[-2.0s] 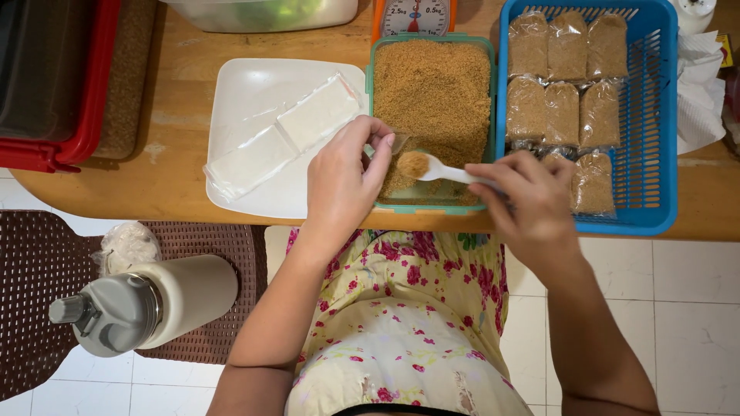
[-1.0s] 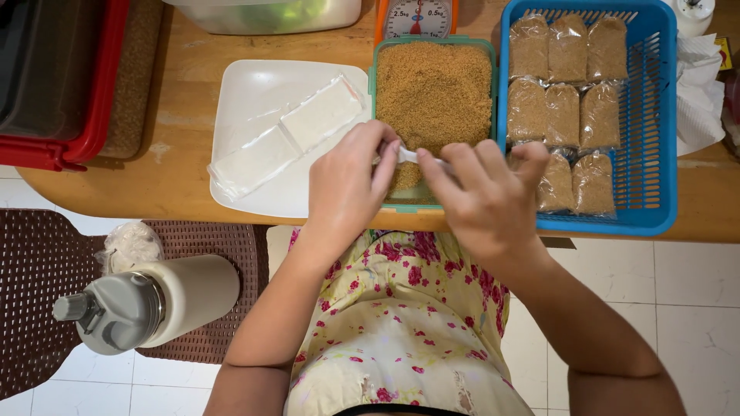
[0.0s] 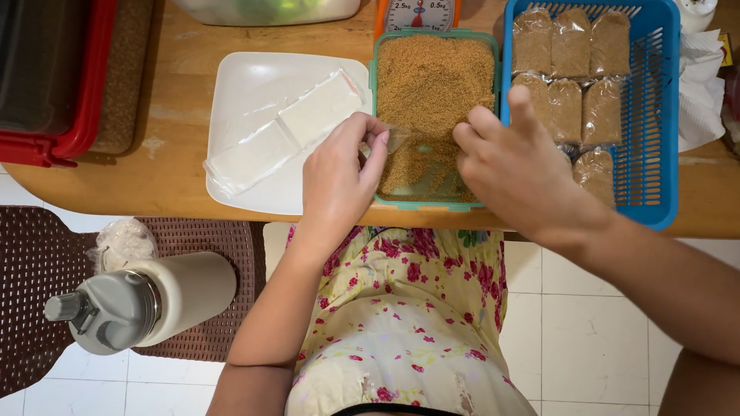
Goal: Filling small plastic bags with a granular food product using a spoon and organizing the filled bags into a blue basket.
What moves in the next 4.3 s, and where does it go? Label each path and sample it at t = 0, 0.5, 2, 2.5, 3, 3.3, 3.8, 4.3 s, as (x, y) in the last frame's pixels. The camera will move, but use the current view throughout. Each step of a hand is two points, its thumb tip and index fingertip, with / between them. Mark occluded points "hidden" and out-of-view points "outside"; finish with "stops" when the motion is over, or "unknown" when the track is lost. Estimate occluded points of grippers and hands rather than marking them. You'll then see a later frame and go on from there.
white plastic spoon: (481, 154) (485, 172) (459, 159) (445, 154) (416, 140) (423, 129) (445, 195) (428, 156)
small clear plastic bag: (388, 139) (392, 139) (394, 143) (374, 150) (381, 139) (380, 135) (380, 128) (383, 130)
left hand: (382, 139)/(381, 143) (383, 137)/(382, 141) (388, 136)/(388, 138) (387, 139)/(386, 140) (377, 136)/(378, 141) stops
right hand: (484, 160)/(485, 168) (498, 157)/(491, 165) (476, 176)/(475, 157) (467, 170)/(461, 152) (439, 131)/(420, 136) (454, 114)/(431, 123) (462, 197)/(452, 190) (439, 160)/(433, 149)

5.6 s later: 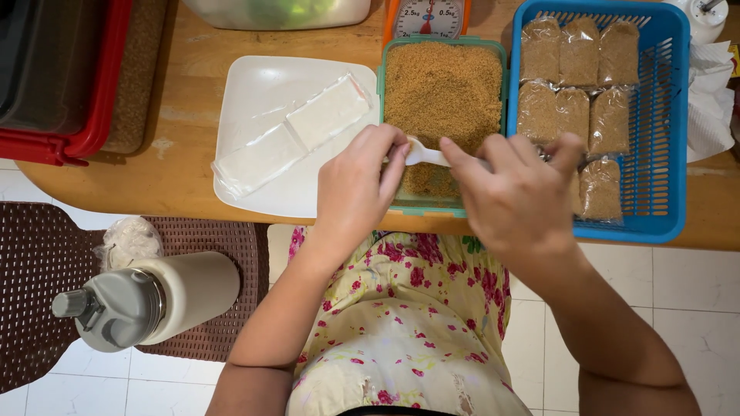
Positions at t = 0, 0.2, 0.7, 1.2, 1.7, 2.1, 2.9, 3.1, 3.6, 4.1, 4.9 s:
white plastic spoon: (439, 158) (419, 152) (470, 179) (458, 167) (437, 162) (460, 162) (447, 160) (448, 163) (453, 160) (458, 167) (466, 166)
small clear plastic bag: (391, 157) (391, 142) (392, 138) (391, 139) (392, 139) (395, 141) (389, 154) (388, 151) (392, 146) (397, 141) (381, 145)
left hand: (404, 148)/(402, 149) (391, 143)/(396, 144) (379, 135)/(376, 143) (378, 136)/(377, 140) (380, 136)/(380, 138) (386, 138)/(385, 143) (403, 143)/(401, 145) (403, 137)/(400, 140) (411, 141)/(405, 145) (394, 129)/(391, 134) (371, 145)/(367, 147)
right hand: (465, 161)/(444, 144) (449, 143)/(430, 156) (491, 183)/(500, 185) (475, 167)/(477, 167) (451, 171)/(457, 162) (488, 175)/(485, 169) (468, 166)/(468, 166) (466, 173)/(467, 173) (469, 170)/(468, 169) (483, 186)/(483, 182) (488, 180)/(487, 178)

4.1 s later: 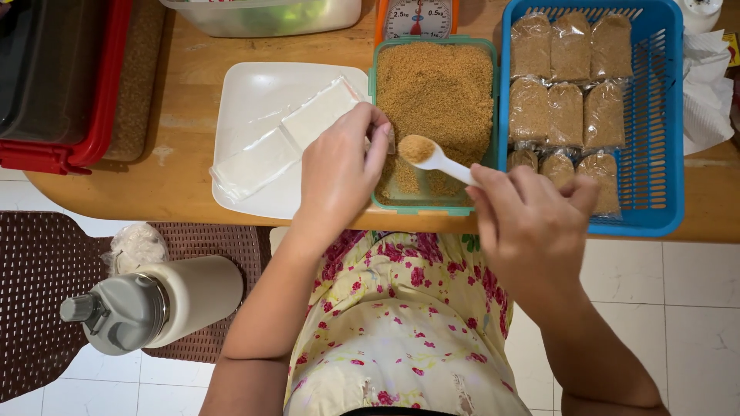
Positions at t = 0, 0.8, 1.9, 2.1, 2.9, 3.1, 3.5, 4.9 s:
white plastic spoon: (447, 165) (455, 164) (443, 165) (427, 156) (409, 140) (418, 131) (444, 193) (438, 159)
small clear plastic bag: (386, 141) (372, 146) (384, 154) (377, 149) (371, 139) (373, 138) (385, 134) (385, 138)
left hand: (383, 129)/(381, 134) (362, 146)/(358, 148) (399, 145)/(408, 141) (388, 139)/(393, 137) (365, 140)/(360, 126) (366, 128)/(363, 131) (371, 130)/(372, 133) (377, 128)/(380, 132)
right hand: (472, 183)/(472, 179) (478, 177)/(477, 175) (459, 176)/(458, 171) (439, 157)/(439, 157) (404, 127)/(407, 144) (441, 113)/(441, 131) (456, 193)/(459, 195) (456, 168)/(457, 159)

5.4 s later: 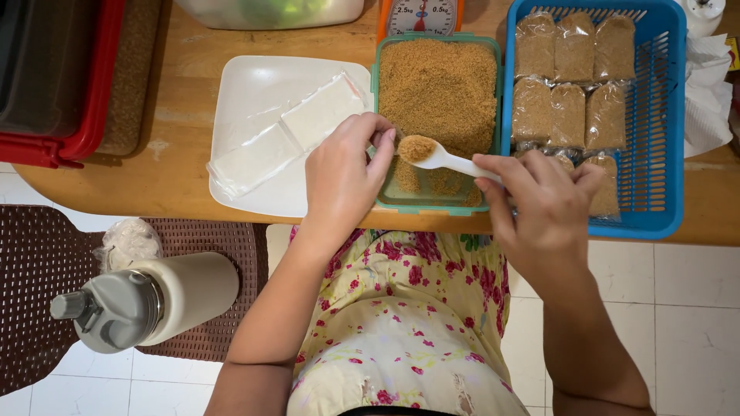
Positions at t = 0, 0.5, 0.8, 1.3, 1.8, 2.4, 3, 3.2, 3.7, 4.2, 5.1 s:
white plastic spoon: (452, 162) (433, 162) (420, 143) (466, 174) (437, 151) (450, 158) (446, 151) (430, 150) (439, 124) (454, 163) (464, 150)
small clear plastic bag: (376, 147) (389, 151) (393, 143) (393, 131) (390, 130) (392, 134) (382, 140) (382, 145) (384, 130) (389, 132) (391, 134)
left hand: (388, 135)/(389, 137) (401, 140)/(397, 144) (389, 133)/(387, 137) (385, 129)/(383, 131) (382, 129)/(380, 130) (387, 133)/(388, 131) (390, 138)/(392, 135) (395, 138)/(393, 142) (373, 128)/(371, 133) (376, 130)/(378, 132) (384, 130)/(387, 130)
right hand: (481, 175)/(475, 164) (445, 170)/(444, 159) (451, 137)/(429, 142) (481, 179)/(486, 178) (451, 152)/(461, 154) (472, 169)/(470, 158) (474, 160)/(462, 149) (440, 152)/(439, 142) (455, 111)/(457, 117) (469, 160)/(466, 160) (490, 172)/(487, 152)

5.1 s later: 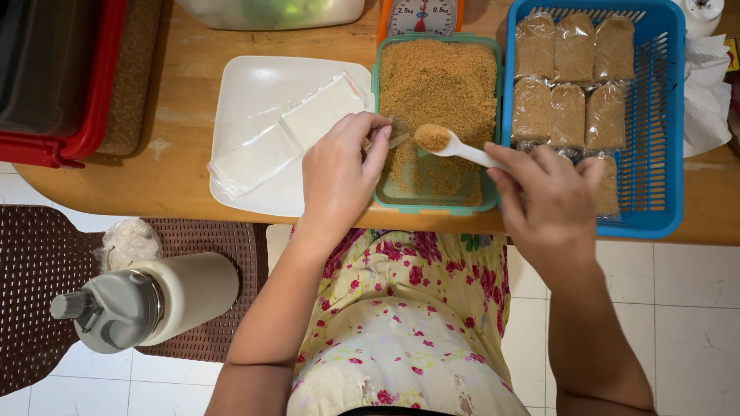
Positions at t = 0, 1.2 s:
white plastic spoon: (465, 150) (462, 134)
small clear plastic bag: (392, 134) (348, 118)
left hand: (385, 129)/(387, 129) (335, 90)/(337, 103)
right hand: (490, 171)/(488, 152) (485, 135)/(485, 119)

